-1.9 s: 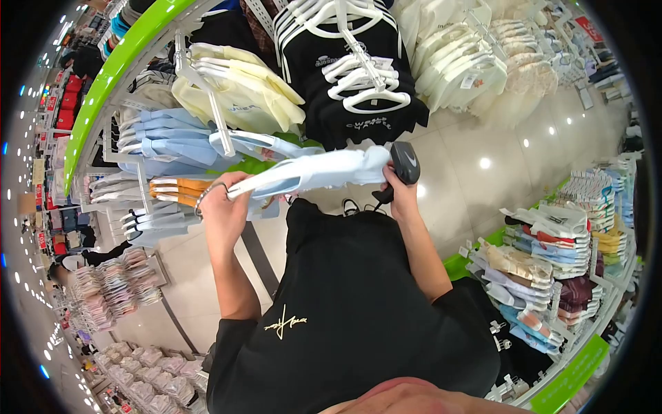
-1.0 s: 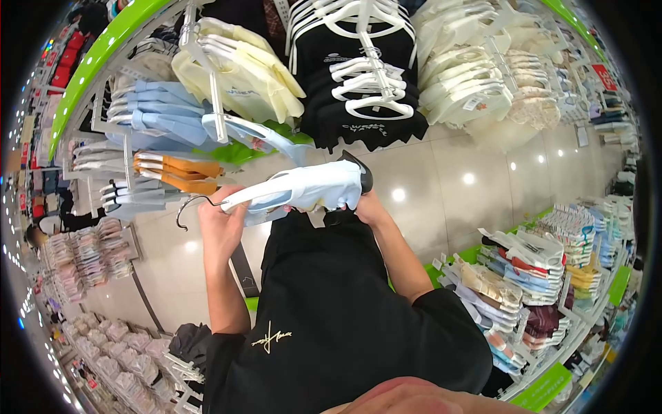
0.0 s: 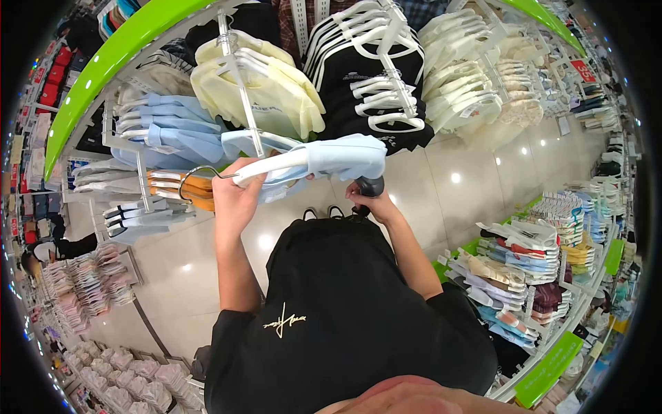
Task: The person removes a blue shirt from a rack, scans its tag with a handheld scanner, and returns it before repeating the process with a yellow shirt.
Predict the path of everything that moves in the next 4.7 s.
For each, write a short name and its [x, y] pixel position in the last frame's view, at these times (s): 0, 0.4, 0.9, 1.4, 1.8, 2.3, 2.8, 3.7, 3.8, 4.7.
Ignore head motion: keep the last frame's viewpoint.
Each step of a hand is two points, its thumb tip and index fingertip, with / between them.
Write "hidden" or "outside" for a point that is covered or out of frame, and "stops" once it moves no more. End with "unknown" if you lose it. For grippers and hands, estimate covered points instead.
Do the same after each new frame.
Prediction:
black handheld barcode scanner: [370, 186] [385, 168] [377, 170] [369, 172] [357, 212] [350, 217] [375, 208] [343, 283] [339, 282] [343, 219]
light blue shirt on hanger: [316, 162] [324, 179] [303, 180] [288, 186] [286, 190] [293, 215] [299, 208] [274, 256] [273, 256] [272, 213]
left hand: [265, 168]/[262, 164] [263, 175]/[264, 165] [229, 165]/[230, 158] [219, 184]/[214, 178] [275, 188]/[264, 188] [274, 220]/[266, 194] [259, 212]/[261, 208] [264, 204]/[271, 206] [262, 205]/[270, 208] [239, 221]/[248, 217]
right hand: [351, 199]/[351, 187] [376, 167]/[368, 149] [341, 208]/[337, 186] [355, 186]/[360, 174] [349, 219]/[337, 189] [345, 230]/[340, 209] [357, 235]/[354, 209] [327, 289]/[327, 274] [321, 287]/[320, 273] [326, 250]/[330, 238]

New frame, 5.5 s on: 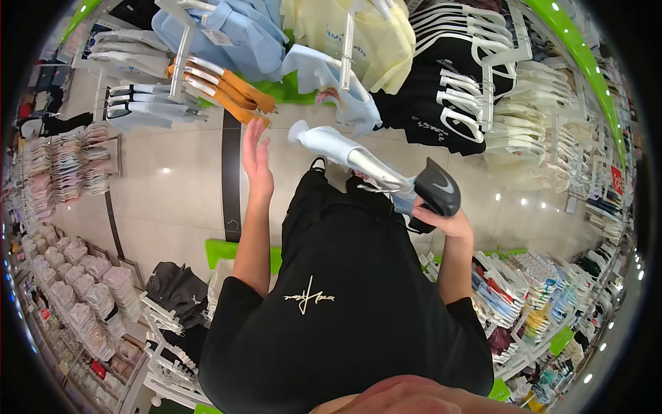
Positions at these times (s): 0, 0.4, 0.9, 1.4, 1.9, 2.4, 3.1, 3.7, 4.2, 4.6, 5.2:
black handheld barcode scanner: [438, 190] [440, 193] [440, 185] [405, 149] [398, 124] [406, 40] [397, 21] [478, 89] [513, 186] [491, 271] [494, 310]
light blue shirt on hanger: [355, 161] [370, 171] [362, 150] [341, 123] [345, 109] [335, 94] [330, 93] [329, 92] [339, 104] stops
pale yellow printed shirt on hanger: [349, 39] [349, 39] [349, 39] [349, 39] [349, 39] [351, 23] [362, 24] [410, 61] [438, 130] [413, 202] [398, 228]
left hand: [271, 144]/[258, 123] [347, 168]/[352, 149] [342, 145]/[340, 133] [325, 119]/[320, 109] [316, 101]/[313, 90] [306, 83]/[306, 69] [303, 80]/[303, 66] [308, 79]/[299, 61] [354, 121]/[346, 121] [433, 172]/[437, 159] [423, 212]/[420, 200]
right hand: [415, 214]/[419, 205] [426, 217]/[424, 192] [432, 201]/[431, 174] [402, 170]/[399, 146] [391, 140]/[391, 125] [386, 55]/[401, 27] [381, 39]/[381, 27] [458, 105]/[460, 82] [498, 204]/[504, 172] [497, 283]/[490, 255] [492, 314]/[492, 299]

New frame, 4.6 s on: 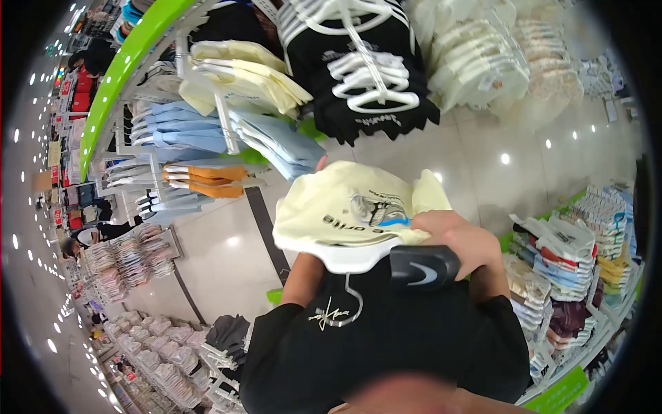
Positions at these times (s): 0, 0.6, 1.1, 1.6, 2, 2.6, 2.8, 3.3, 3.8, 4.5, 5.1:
black handheld barcode scanner: [424, 268] [462, 319] [507, 262] [507, 260] [490, 269] [463, 272] [474, 247] [517, 176] [497, 184] [480, 205] [468, 183]
pale yellow printed shirt on hanger: [352, 210] [362, 238] [353, 176] [343, 155] [326, 181] [306, 223] [319, 199] [410, 135] [408, 132] [415, 190] [402, 177]
left hand: [320, 179]/[332, 161] [383, 213]/[383, 201] [407, 194]/[406, 180] [424, 196]/[421, 176] [419, 191]/[416, 172] [412, 198]/[409, 180] [406, 195]/[402, 176] [379, 193]/[376, 178] [383, 186]/[388, 184] [415, 201]/[403, 172] [409, 199]/[403, 182]
right hand: [448, 281]/[413, 247] [463, 326]/[452, 305] [480, 286]/[479, 263] [483, 276]/[486, 261] [475, 304]/[464, 261] [452, 304]/[443, 273] [456, 277]/[455, 230] [492, 190]/[499, 164] [477, 199]/[479, 179] [474, 232]/[465, 206] [461, 204]/[462, 177]

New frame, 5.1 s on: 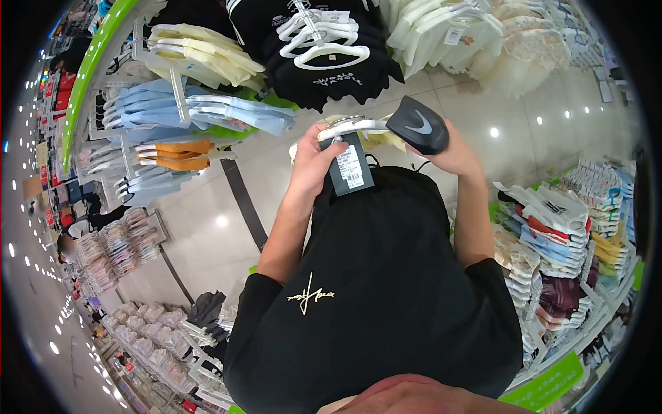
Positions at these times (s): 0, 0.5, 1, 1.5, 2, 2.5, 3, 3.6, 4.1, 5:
black handheld barcode scanner: [418, 125] [404, 182] [388, 170] [384, 172] [382, 176] [378, 176] [387, 180] [426, 176] [412, 169] [392, 221]
pale yellow printed shirt on hanger: [357, 132] [368, 118] [355, 115] [350, 116] [352, 116] [349, 117] [350, 128] [336, 145] [295, 139] [337, 206]
left hand: [345, 145]/[339, 128] [345, 138]/[338, 123] [340, 130]/[331, 114] [337, 128]/[327, 114] [339, 129]/[330, 115] [336, 131]/[326, 118] [337, 140]/[326, 126] [318, 140]/[309, 145] [283, 154]/[281, 151] [336, 250]/[344, 252]
right hand: [410, 149]/[410, 119] [408, 209]/[405, 174] [390, 200]/[396, 194] [387, 200]/[396, 196] [387, 205]/[396, 199] [383, 207]/[391, 198] [397, 213]/[395, 191] [426, 216]/[423, 183] [415, 204]/[418, 187] [417, 232]/[379, 217]

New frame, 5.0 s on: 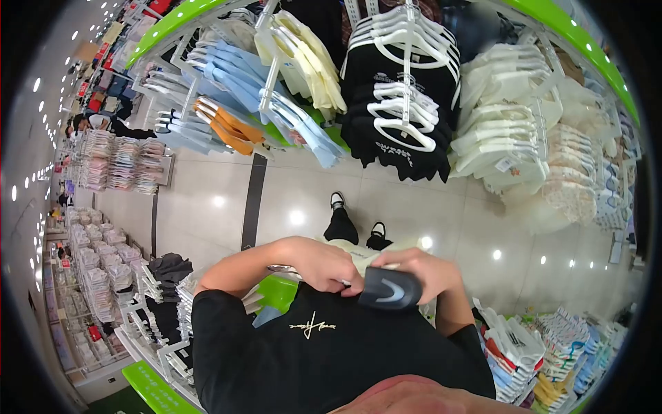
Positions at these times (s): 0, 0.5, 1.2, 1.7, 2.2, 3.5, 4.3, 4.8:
black handheld barcode scanner: [390, 290] [389, 256] [344, 199] [337, 150] [381, 81] [355, 156] [340, 159] [362, 163]
pale yellow printed shirt on hanger: [357, 259] [332, 241] [331, 175] [317, 147] [338, 116] [336, 168] [312, 130] [319, 112]
left hand: [338, 290]/[343, 294] [315, 213]/[336, 205] [277, 161]/[281, 150] [265, 138]/[267, 116] [275, 134]/[279, 130] [316, 165]/[316, 162] [307, 119]/[307, 119] [311, 86]/[305, 93]
right hand: [403, 306]/[382, 282] [389, 279]/[378, 251] [341, 221]/[333, 185] [315, 180]/[332, 131] [356, 111]/[361, 86] [369, 169]/[363, 150] [343, 174]/[339, 152] [350, 174]/[359, 163]

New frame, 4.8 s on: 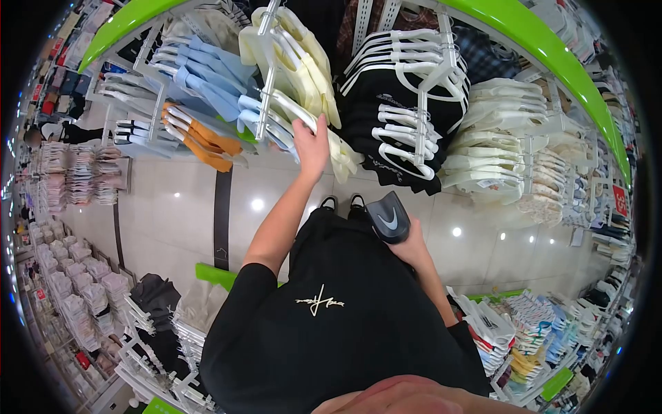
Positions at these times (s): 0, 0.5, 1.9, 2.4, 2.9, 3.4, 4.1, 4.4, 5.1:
black handheld barcode scanner: [388, 218] [393, 219] [402, 192] [341, 53] [317, 54] [361, 61] [432, 271] [453, 289] [492, 294]
pale yellow printed shirt on hanger: [316, 132] [301, 86] [287, 69] [288, 75] stops
pale yellow shirt on hanger: hidden hidden hidden [320, 68] [305, 68] [314, 74] [342, 227] [382, 254] [452, 293]
left hand: [324, 118]/[313, 122] [327, 79]/[309, 79] [317, 85]/[293, 81] [295, 194]/[287, 186] [278, 219]/[276, 216] [271, 207]/[271, 203] [314, 187]/[301, 147] [357, 240]/[369, 214] [431, 290]/[427, 279]
right hand: [377, 230]/[383, 217] [381, 229]/[389, 219] [386, 204]/[391, 194] [329, 70]/[337, 64] [309, 75]/[314, 66] [332, 90]/[344, 65] [399, 288]/[406, 262] [427, 306]/[437, 282] [479, 307]/[486, 294]

